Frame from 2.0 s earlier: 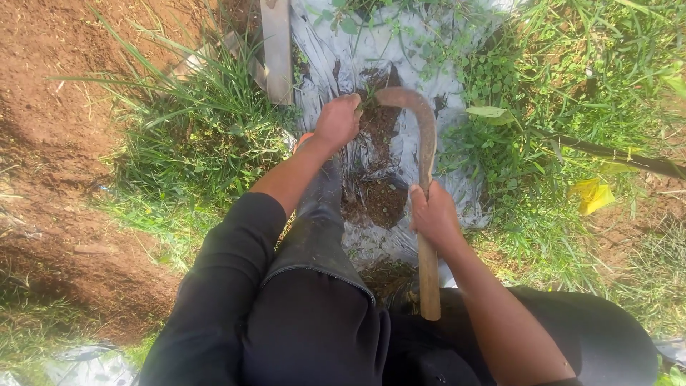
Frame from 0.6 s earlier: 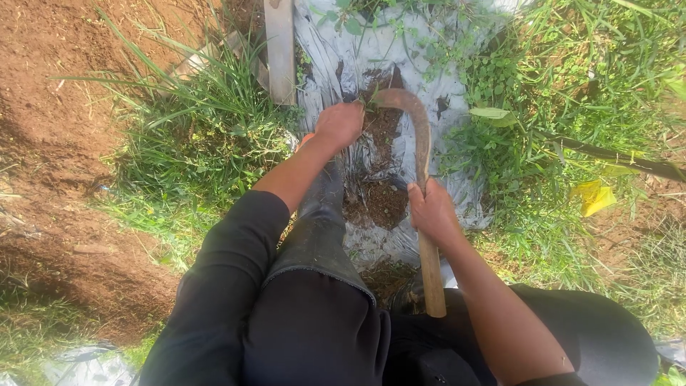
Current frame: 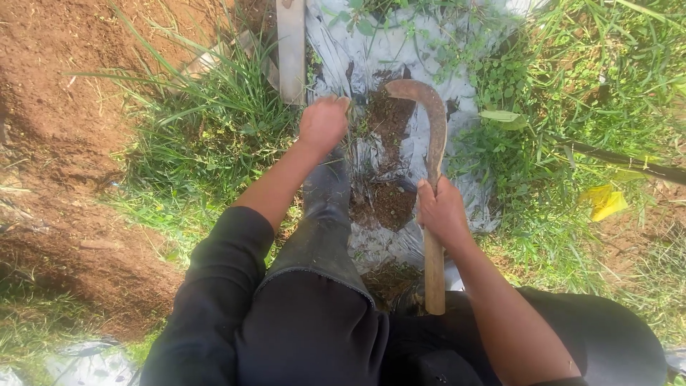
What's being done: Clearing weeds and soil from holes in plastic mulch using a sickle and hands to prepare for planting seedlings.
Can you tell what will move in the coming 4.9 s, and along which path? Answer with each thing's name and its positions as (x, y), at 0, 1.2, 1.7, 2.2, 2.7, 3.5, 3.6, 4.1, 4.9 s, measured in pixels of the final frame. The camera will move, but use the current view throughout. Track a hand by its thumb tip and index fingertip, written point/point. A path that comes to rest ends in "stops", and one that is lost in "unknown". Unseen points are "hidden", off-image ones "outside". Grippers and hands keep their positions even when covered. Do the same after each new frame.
small handful of weeds: (355, 116) (382, 104) (375, 107) (378, 103) (375, 110) (352, 100) (349, 96) (350, 110) (347, 107)
left hand: (343, 113)/(340, 116) (368, 104)/(365, 101) (360, 114)/(358, 114) (364, 109)/(362, 113) (365, 123)/(360, 120) (330, 105)/(343, 94) (327, 108)/(338, 92) (348, 107)/(349, 108) (349, 115)/(348, 110)

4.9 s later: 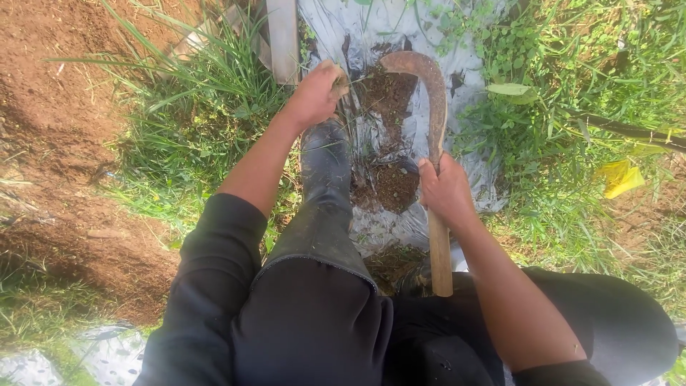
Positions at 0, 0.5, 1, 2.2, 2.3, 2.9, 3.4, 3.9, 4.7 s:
sickle with wooden handle: (435, 143) (436, 144) (437, 150) (447, 155) (446, 155) (447, 155) (444, 155) (434, 158) (412, 187)
small handful of weeds: (345, 84) (372, 108) (373, 103) (380, 89) (381, 90) (332, 68) (325, 73) (226, 76) hidden
left hand: (347, 92)/(347, 87) (365, 125)/(361, 113) (359, 110)/(358, 113) (378, 106)/(365, 98) (380, 112)/(368, 98) (308, 81)/(325, 64) (305, 86)/(315, 73) (229, 104)/(239, 95) (273, 127)/(266, 122)
right hand: (423, 163)/(425, 178) (423, 163)/(422, 184) (423, 169)/(429, 188) (434, 173)/(439, 188) (433, 173)/(438, 188) (435, 174)/(439, 189) (432, 175)/(436, 190) (420, 177)/(425, 192) (403, 209)/(417, 222)

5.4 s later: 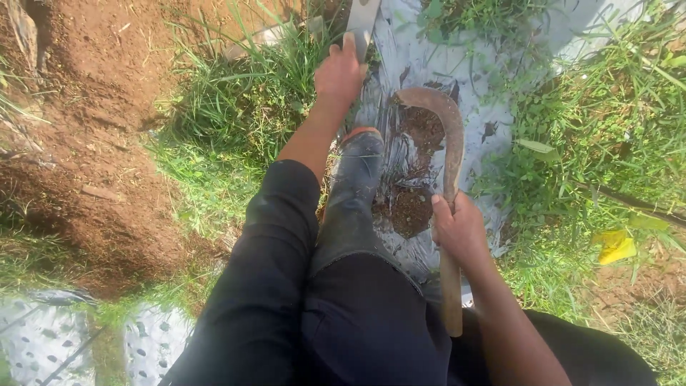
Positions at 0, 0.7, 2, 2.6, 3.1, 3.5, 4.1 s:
sickle with wooden handle: (451, 180) (441, 176) (398, 163) (392, 167) (388, 161) (407, 163) (417, 169)
left hand: (363, 65)/(349, 42) (372, 73)/(362, 70) (341, 118)/(333, 115) (341, 120)/(334, 119) (324, 119)/(321, 116) (283, 109)/(282, 108) (298, 142)/(291, 114)
right hand: (436, 197)/(437, 212) (427, 191)/(435, 209) (384, 177)/(394, 191) (379, 181)/(390, 193) (377, 180)/(387, 191) (388, 180)/(398, 195) (408, 183)/(416, 201)

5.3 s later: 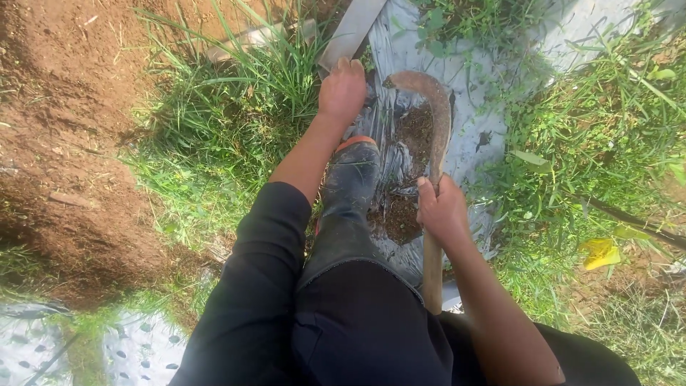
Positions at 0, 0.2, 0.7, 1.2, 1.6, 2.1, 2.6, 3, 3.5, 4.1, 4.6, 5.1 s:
sickle with wooden handle: (437, 164) (437, 165) (431, 167) (424, 171) (432, 171) (430, 172) (417, 175) (420, 177) (407, 181) (406, 202) (453, 252) (559, 357)
left hand: (348, 77)/(354, 75) (331, 94)/(343, 84) (326, 101)/(325, 99) (321, 118)/(308, 120) (349, 85)/(356, 75) (307, 119)/(310, 124) (333, 121)/(326, 112) (323, 119)/(320, 115) (307, 132)/(303, 126) (284, 138)/(283, 136) (296, 177)/(290, 156) (311, 244)/(328, 227)
right hand: (423, 183)/(423, 197) (424, 183)/(424, 200) (419, 185)/(418, 207) (413, 186)/(411, 206) (417, 187)/(422, 204) (418, 191)/(417, 212) (406, 192)/(405, 209) (407, 191)/(406, 209) (397, 193)/(395, 215) (394, 216)/(393, 234) (432, 266)/(429, 287) (528, 365)/(521, 379)

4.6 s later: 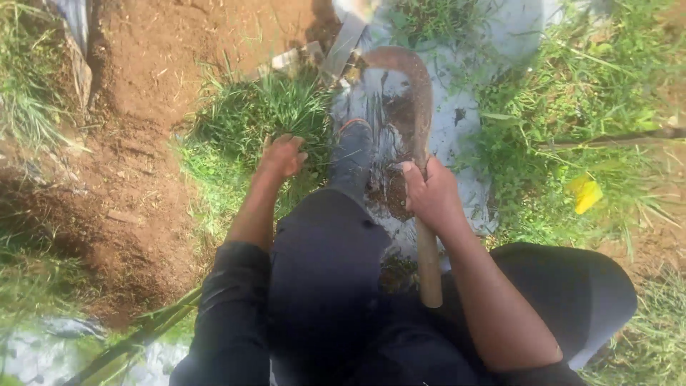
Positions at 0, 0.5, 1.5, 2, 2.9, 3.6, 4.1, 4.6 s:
sickle with wooden handle: (420, 146) (522, 216) (663, 352) (660, 373) (599, 272) (495, 186) (461, 173) (458, 167)
left hand: (306, 156)/(302, 142) (303, 112)/(313, 94) (439, 256)/(475, 232) (432, 242)/(463, 216) (390, 120)/(408, 87) (310, 102)/(342, 79) (357, 114)/(355, 107) (358, 104)/(355, 96)
right hand: (405, 161)/(407, 184) (498, 230)/(497, 249) (615, 357)/(591, 376) outside (569, 279)/(542, 297) (478, 194)/(470, 206) (450, 190)/(443, 204) (445, 182)/(440, 203)

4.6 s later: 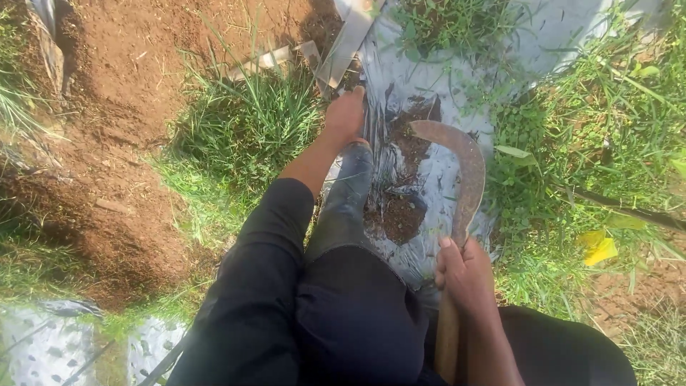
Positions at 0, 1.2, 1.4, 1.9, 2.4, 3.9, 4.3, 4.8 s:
sickle with wooden handle: (463, 220) (442, 223) (452, 226) (475, 243) (488, 277) outside outside hidden
left hand: (361, 109)/(358, 99) (275, 175)/(271, 158) (278, 192)/(276, 166) (286, 228)/(284, 196) (274, 279)/(265, 258) (219, 111)/(245, 116) (199, 162)/(218, 163) outside
right hand: (447, 235)/(439, 257) (431, 244)/(424, 257) (434, 245)/(430, 266) (461, 262)/(457, 274) (471, 291)/(467, 295) outside/(369, 33) outside unknown

